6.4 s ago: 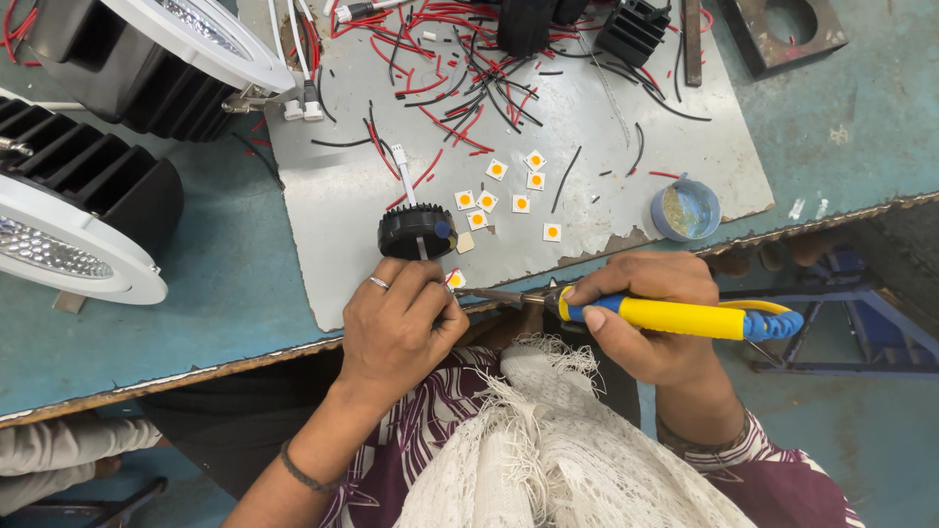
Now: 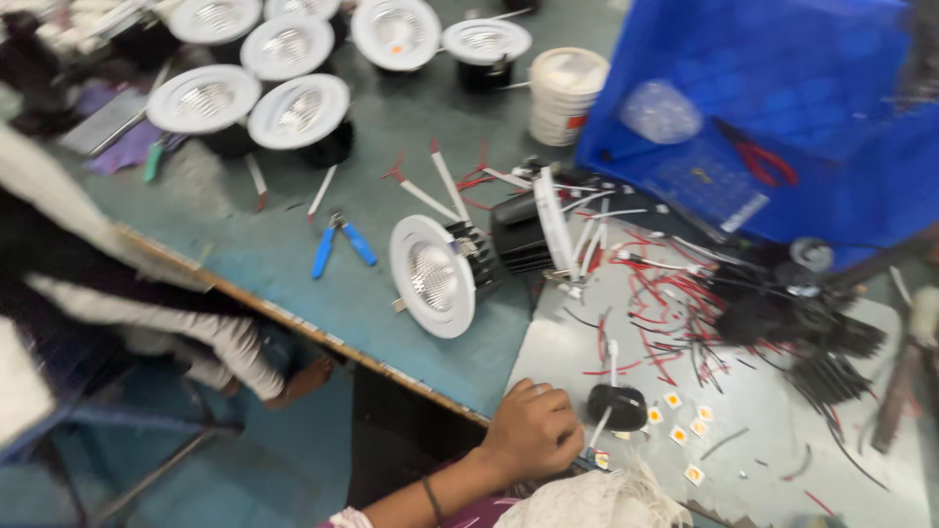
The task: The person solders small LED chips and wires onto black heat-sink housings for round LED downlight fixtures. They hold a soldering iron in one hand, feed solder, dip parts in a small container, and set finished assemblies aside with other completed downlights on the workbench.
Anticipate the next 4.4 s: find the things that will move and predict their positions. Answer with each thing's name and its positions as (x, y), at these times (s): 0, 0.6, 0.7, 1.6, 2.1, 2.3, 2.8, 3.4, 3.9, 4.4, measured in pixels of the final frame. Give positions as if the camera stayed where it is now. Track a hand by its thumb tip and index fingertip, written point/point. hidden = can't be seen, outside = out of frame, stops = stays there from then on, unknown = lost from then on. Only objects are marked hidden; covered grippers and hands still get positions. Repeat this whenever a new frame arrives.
left hand: (577, 430)/(560, 437) (568, 427)/(559, 426) (566, 436)/(566, 428) (558, 462)/(574, 446) (551, 458)/(565, 436) (559, 462)/(571, 441) (572, 449)/(562, 439) (541, 436)/(531, 438) (532, 420)/(515, 427) (518, 405)/(507, 412)

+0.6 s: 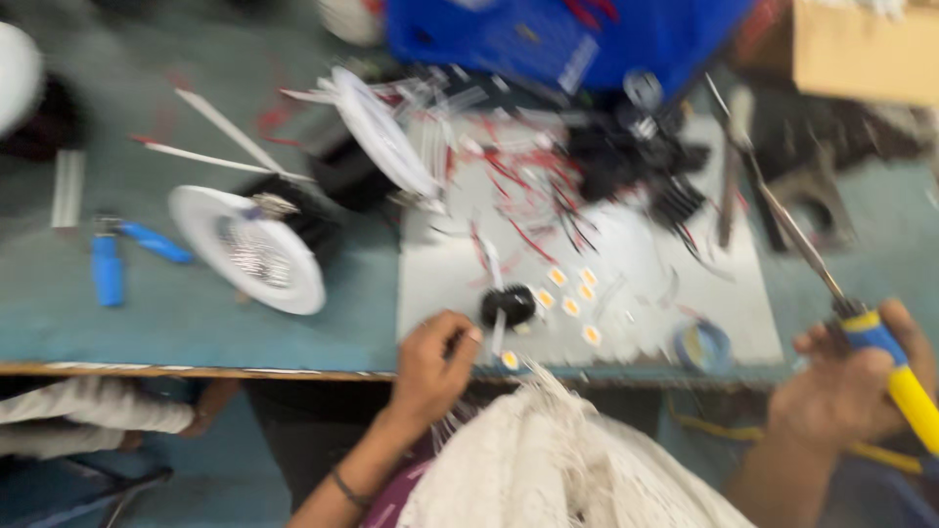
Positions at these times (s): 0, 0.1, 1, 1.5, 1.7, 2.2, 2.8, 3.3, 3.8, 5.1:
yellow and blue soldering iron: (877, 352) (899, 379) outside outside outside outside stops
round black housing with white cable and LED chip: (508, 305) (508, 305) (508, 305) (508, 305) (508, 305) (508, 305) (508, 305) (508, 305) (514, 305) outside
left hand: (474, 334)/(467, 337) (474, 344)/(473, 336) (476, 368)/(486, 348) (471, 366)/(477, 341) (480, 366)/(484, 343) (490, 348)/(479, 343) (457, 350)/(449, 356) (443, 340)/(430, 353) (426, 331)/(418, 343) unknown
right hand: (874, 364)/(885, 324) (896, 389)/(908, 347) outside outside outside (909, 195)/(895, 187) (519, 267)/(466, 256) (500, 316)/(438, 325) (507, 327)/(472, 292) (933, 255)/outside

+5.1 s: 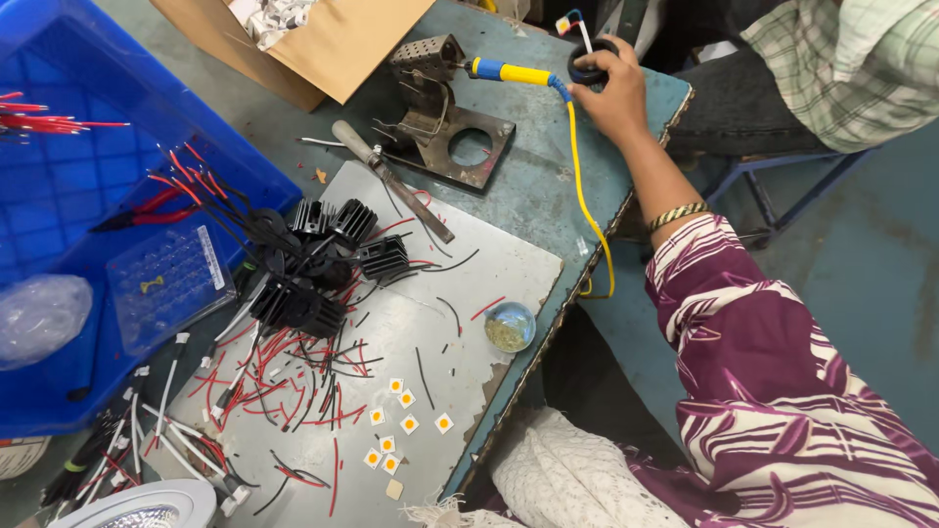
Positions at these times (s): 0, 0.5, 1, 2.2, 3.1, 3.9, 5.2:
round black housing with white cable and LED chip: (591, 65) (573, 86) (549, 97) stops
black finned heat sink with black cable: (315, 315) (315, 315) (315, 315) (315, 315) (315, 315) (318, 314) outside
right hand: (547, 73)/(563, 26) (532, 102)/(568, 25) (519, 111)/(551, 51) (517, 124)/(541, 26) (688, 182)/(724, 130) (658, 183)/(657, 167) (571, 190)/(564, 193)

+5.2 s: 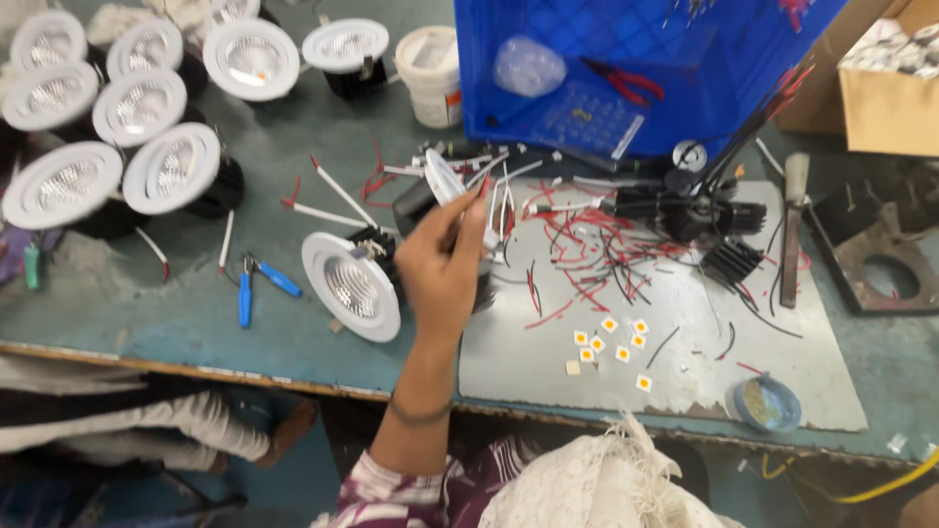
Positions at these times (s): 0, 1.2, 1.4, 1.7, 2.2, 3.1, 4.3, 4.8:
black finned heat sink with black cable: (478, 290) (428, 375) (425, 382) (434, 380) (439, 380) (437, 377) stops
small blue flux container: (766, 403) (766, 403) (770, 413) (726, 400) (659, 394) (649, 398) (669, 380) (668, 380)
left hand: (480, 208)/(478, 193) (567, 402)/(561, 398) (565, 406)/(563, 402) (576, 414)/(575, 412) (593, 417)/(579, 421) (595, 411)/(584, 415) (598, 395)/(588, 388) (580, 398)/(572, 394)
right hand: (917, 414)/(906, 407) (723, 462)/(836, 416) (721, 440)/(822, 402) (684, 434)/(775, 398) (637, 439)/(716, 406) (635, 444)/(702, 414) (661, 419)/(734, 364) (660, 421)/(737, 362)

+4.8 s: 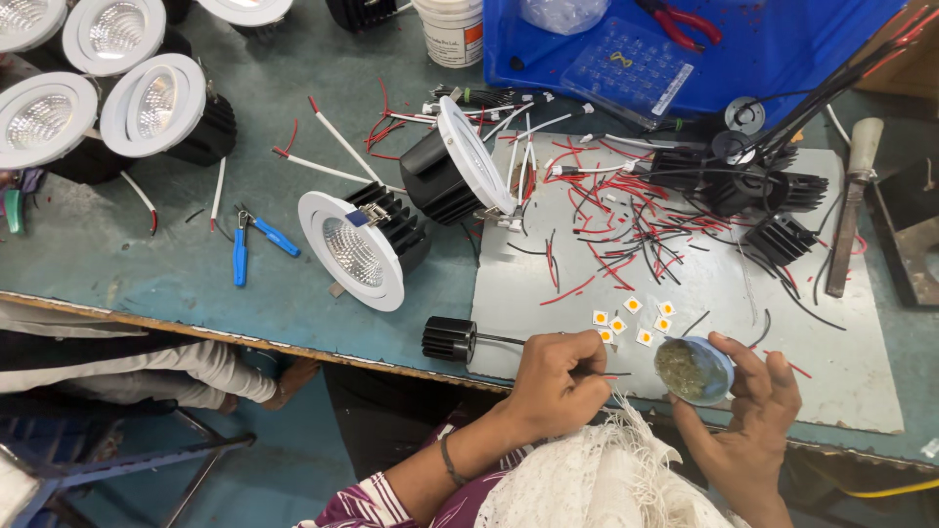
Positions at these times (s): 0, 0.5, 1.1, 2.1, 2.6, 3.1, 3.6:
black finned heat sink with black cable: (449, 340) (446, 345) (445, 346) (444, 347) (443, 347) (420, 351) (427, 310)
small blue flux container: (693, 370) (658, 383) (642, 395) (637, 396) (642, 390) (804, 360) (816, 365)
left hand: (595, 378)/(586, 373) (588, 376)/(584, 377) (587, 373)/(582, 377) (595, 370)/(589, 373) (596, 363)/(590, 367) (550, 319)/(546, 322) (529, 245)/(525, 244)
right hand: (675, 402)/(768, 353) (644, 416)/(739, 376) (618, 433)/(726, 375) (614, 438)/(719, 373) (620, 429)/(722, 367) (773, 375)/(902, 354) (774, 373)/(894, 358)

